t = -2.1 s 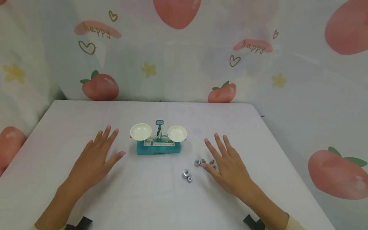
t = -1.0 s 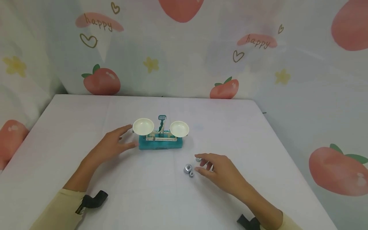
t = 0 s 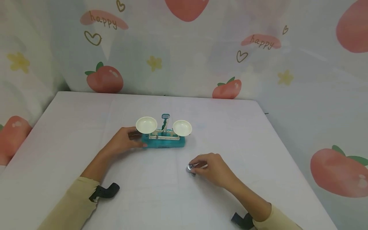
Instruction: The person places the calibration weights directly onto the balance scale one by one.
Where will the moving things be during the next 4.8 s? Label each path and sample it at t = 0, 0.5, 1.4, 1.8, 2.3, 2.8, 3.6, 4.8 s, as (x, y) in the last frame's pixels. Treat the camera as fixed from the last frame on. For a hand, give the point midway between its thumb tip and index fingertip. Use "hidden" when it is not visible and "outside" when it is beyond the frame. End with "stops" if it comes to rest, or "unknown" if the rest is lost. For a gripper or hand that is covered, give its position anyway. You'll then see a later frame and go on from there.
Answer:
large silver calibration weight: (190, 169) (189, 168) (188, 167) (187, 159) (179, 149) (170, 139) (156, 128) (147, 130)
right hand: (197, 168) (196, 167) (196, 165) (193, 158) (187, 147) (177, 137) (162, 126) (153, 128)

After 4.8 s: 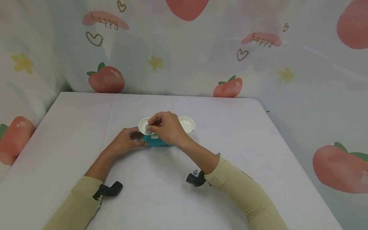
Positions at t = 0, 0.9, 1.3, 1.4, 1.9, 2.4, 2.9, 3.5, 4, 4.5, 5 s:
right hand: (155, 126) (153, 126) (153, 126) (153, 127) (158, 130) (170, 126) (181, 128) (199, 137) (205, 159) (207, 170) (205, 172)

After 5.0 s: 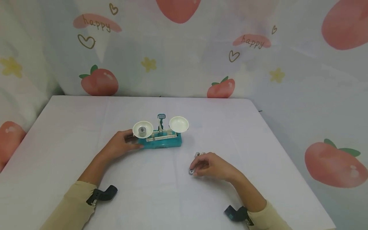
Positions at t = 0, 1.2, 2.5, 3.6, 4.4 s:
small silver calibration weight: (191, 172) (190, 172) (174, 146) (148, 134) (147, 132)
right hand: (200, 172) (197, 172) (180, 144) (154, 133) (153, 130)

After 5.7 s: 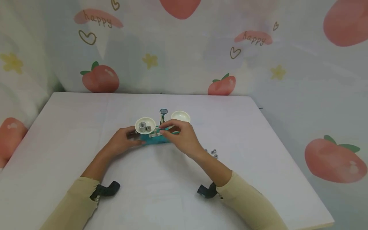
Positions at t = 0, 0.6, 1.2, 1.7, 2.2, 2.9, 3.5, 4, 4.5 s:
medium silver calibration weight: (204, 152) (204, 152) (204, 152) (204, 152) (205, 152) (206, 144) (203, 130) (195, 120) (188, 119)
right hand: (168, 130) (195, 135) (208, 147) (211, 151) (211, 153) (213, 144) (210, 130) (201, 121) (194, 118)

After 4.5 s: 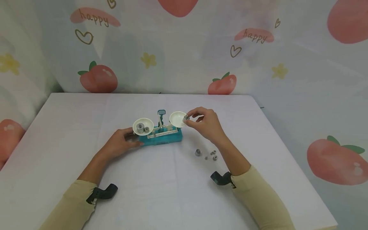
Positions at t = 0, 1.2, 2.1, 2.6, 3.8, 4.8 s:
medium silver calibration weight: (186, 119) (175, 119) stops
right hand: (193, 118) (182, 119) (197, 126) (199, 134) (204, 151) (204, 154)

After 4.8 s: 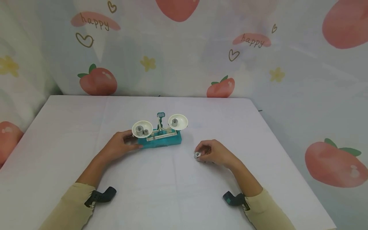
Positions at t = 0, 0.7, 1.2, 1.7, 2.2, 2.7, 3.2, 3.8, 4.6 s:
medium silver calibration weight: (197, 155) (197, 152) (198, 147) (199, 140) (199, 133) (195, 127) (192, 125) (186, 123) (180, 123)
right hand: (203, 156) (203, 154) (203, 147) (205, 140) (204, 133) (201, 127) (197, 125) (191, 123) (186, 124)

